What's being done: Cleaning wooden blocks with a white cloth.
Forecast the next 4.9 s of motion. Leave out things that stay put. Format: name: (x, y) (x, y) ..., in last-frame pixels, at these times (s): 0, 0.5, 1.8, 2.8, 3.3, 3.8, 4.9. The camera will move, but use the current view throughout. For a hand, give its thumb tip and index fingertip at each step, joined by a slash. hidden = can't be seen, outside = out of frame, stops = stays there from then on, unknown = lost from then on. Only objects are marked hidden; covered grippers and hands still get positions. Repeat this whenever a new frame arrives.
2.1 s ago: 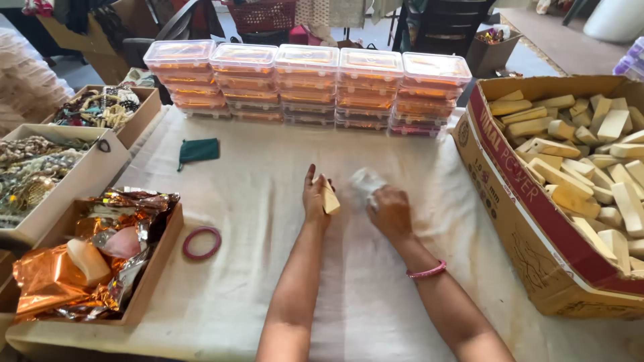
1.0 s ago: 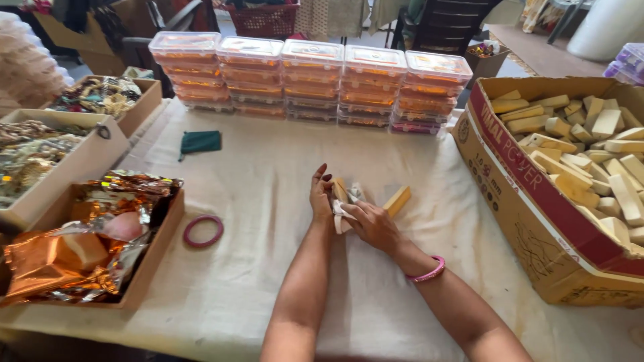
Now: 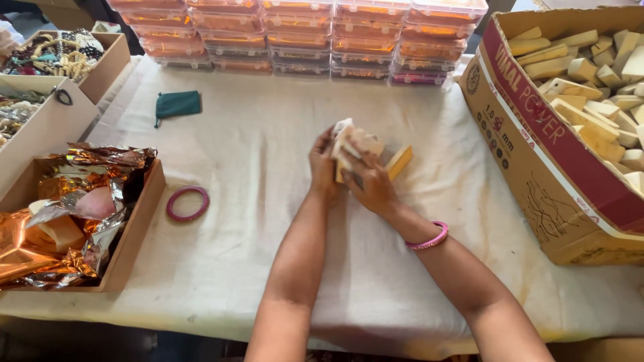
white cloth: (354, 144) (350, 163) (349, 149) (351, 161) (349, 164) (352, 164) (358, 149)
slotted wooden block: (341, 166) (345, 147) (337, 169) (348, 149) (351, 154) (351, 155) (349, 166)
left hand: (334, 135)/(337, 126) (337, 143)/(343, 130) (313, 138)/(348, 143) (314, 133)/(348, 133) (320, 136)/(350, 140) (318, 140)/(349, 140) (325, 136)/(361, 133)
right hand: (348, 170)/(348, 143) (350, 177)/(348, 175) (350, 167)/(346, 150) (344, 176)/(344, 167) (350, 177)/(345, 173) (355, 178)/(343, 165) (359, 169)/(356, 151)

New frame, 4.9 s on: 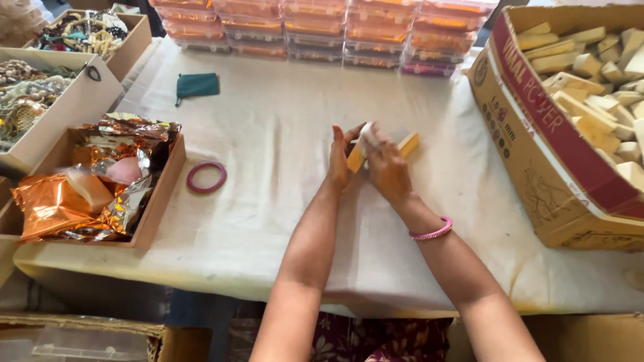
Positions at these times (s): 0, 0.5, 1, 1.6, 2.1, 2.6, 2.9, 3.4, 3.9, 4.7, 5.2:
white cloth: (367, 137) (352, 147) (356, 144) (382, 127) (388, 125) (373, 132) (359, 146) (363, 144) (374, 129) (355, 154) (364, 137)
slotted wooden block: (357, 154) (353, 130) (357, 129) (364, 157) (368, 151) (359, 139) (361, 129) (370, 129) (359, 154) (352, 126) (360, 136)
left hand: (335, 124)/(369, 122) (319, 123)/(352, 113) (318, 122)/(352, 112) (346, 128)/(377, 131) (350, 120)/(379, 122) (329, 118)/(361, 113) (329, 118)/(358, 113) (334, 120)/(367, 117) (337, 120)/(373, 120) (341, 117)/(347, 109) (350, 124)/(364, 115)
right hand: (367, 156)/(365, 139) (355, 162)/(347, 146) (358, 160)/(352, 145) (374, 145)/(379, 122) (383, 139)/(385, 119) (367, 151)/(369, 127) (360, 165)/(349, 151) (357, 160)/(358, 146) (368, 147)/(370, 128) (355, 167)/(350, 159) (367, 155)/(361, 138)

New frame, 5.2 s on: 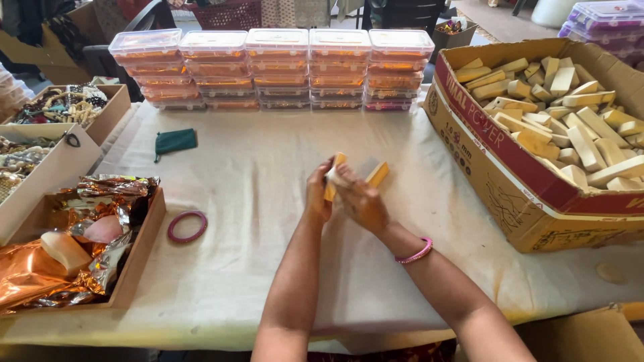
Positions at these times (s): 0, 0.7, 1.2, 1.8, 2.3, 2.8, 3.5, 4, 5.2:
white cloth: (336, 175) (336, 173) (349, 173) (342, 167) (333, 173) (332, 183) (361, 178) (351, 201) (347, 172)
slotted wooden block: (334, 175) (329, 182) (338, 187) (338, 182) (332, 166) (332, 165) (329, 165) (327, 166) (339, 188)
left hand: (323, 165)/(336, 156) (305, 162)/(331, 159) (319, 166)/(342, 168) (334, 171)/(340, 167) (311, 160)/(336, 157) (297, 166)/(333, 158) (356, 173)/(356, 165) (332, 162)/(327, 152) (333, 172)/(343, 165)
right hand: (341, 191)/(333, 177) (340, 184)/(335, 169) (357, 182)/(347, 166) (350, 185)/(341, 167) (333, 196)/(335, 173) (328, 205)/(320, 184) (370, 165)/(362, 153) (350, 201)/(362, 183) (342, 178)/(352, 168)

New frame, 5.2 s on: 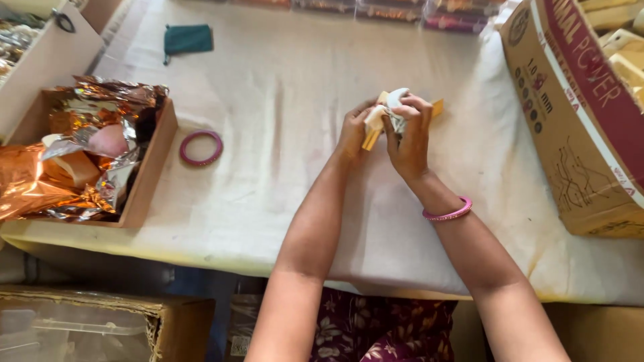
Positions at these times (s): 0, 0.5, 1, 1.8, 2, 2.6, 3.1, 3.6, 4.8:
white cloth: (392, 110) (394, 114) (377, 122) (398, 98) (363, 126) (379, 111) (395, 95) (425, 104) (403, 87)
slotted wooden block: (375, 126) (375, 120) (364, 131) (380, 115) (371, 93) (374, 105) (383, 114) (341, 116) (341, 116)
slotted wooden block: (436, 109) (436, 109) (436, 109) (436, 109) (436, 109) (436, 109) (436, 109) hidden (386, 116)
left hand: (372, 105)/(385, 97) (371, 106)/(377, 96) (355, 104)/(362, 106) (353, 79)/(391, 80) (327, 76)/(369, 67) (348, 80)/(379, 76) (377, 85)/(389, 78) (377, 102)/(383, 82) (356, 85)/(396, 86)
right hand: (384, 116)/(400, 106) (395, 118)/(398, 108) (381, 136)/(374, 129) (399, 112)/(396, 96) (371, 138)/(361, 126) (386, 119)/(373, 106) (404, 114)/(393, 105) (409, 115)/(425, 97) (394, 115)/(390, 90)

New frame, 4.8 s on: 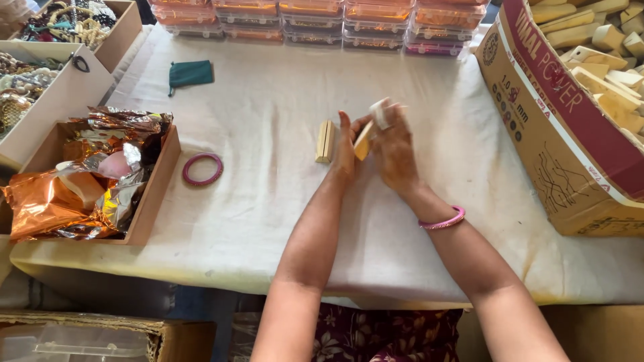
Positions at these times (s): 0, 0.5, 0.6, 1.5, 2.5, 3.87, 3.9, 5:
white cloth: (380, 114) (401, 100) (362, 121) (385, 113) (400, 108) (365, 134) (366, 130) (379, 140)
slotted wooden block: (325, 142) (325, 142) (325, 142) (325, 142) (325, 142) (325, 142) (325, 142) (339, 124)
slotted wooden block: (364, 140) (368, 124) (364, 108) (373, 128) (382, 156) (379, 114) (380, 114) (392, 126)
left hand: (338, 113)/(376, 113) (361, 113)/(367, 103) (337, 108)/(358, 99) (365, 120)/(368, 108) (378, 123)/(387, 149) (355, 115)/(374, 108) (357, 116)/(379, 108) (339, 114)/(329, 100)
right hand: (374, 139)/(369, 117) (393, 126)/(398, 105) (365, 147)/(359, 136) (379, 143)/(380, 109) (396, 129)/(400, 108) (365, 147)/(369, 125) (359, 153)/(362, 127) (372, 143)/(378, 126)

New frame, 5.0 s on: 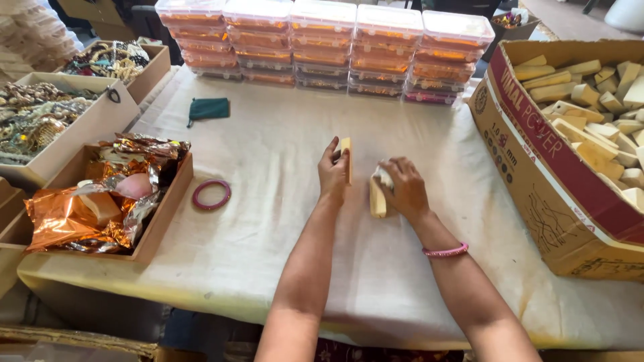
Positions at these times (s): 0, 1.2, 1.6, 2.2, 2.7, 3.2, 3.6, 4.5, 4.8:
white cloth: (383, 176) (423, 161) (367, 152) (375, 159) (388, 146) (380, 151) (397, 172) (383, 178) (441, 175)
slotted wooden block: (346, 160) (403, 187) (392, 187) (377, 188) (378, 189) (374, 189) (330, 161) (336, 171) (336, 171)
slotted wooden block: (377, 198) (377, 198) (377, 198) hidden hidden hidden (390, 160) (396, 176) (399, 182)
left hand: (346, 151)/(338, 138) (409, 172)/(413, 165) (353, 148)/(375, 146) (371, 158)/(384, 152) (372, 154)/(387, 153) (370, 154)/(385, 153) (367, 155)/(359, 139) (379, 166)/(391, 161) (394, 172)/(398, 159)
right hand: (377, 178)/(382, 163) (446, 152)/(432, 148) (363, 180)/(365, 155) (382, 173)/(382, 159) (382, 166)/(390, 143) (380, 168)/(381, 146) (392, 166)/(399, 151) (376, 178)/(379, 153) (408, 160)/(407, 157)

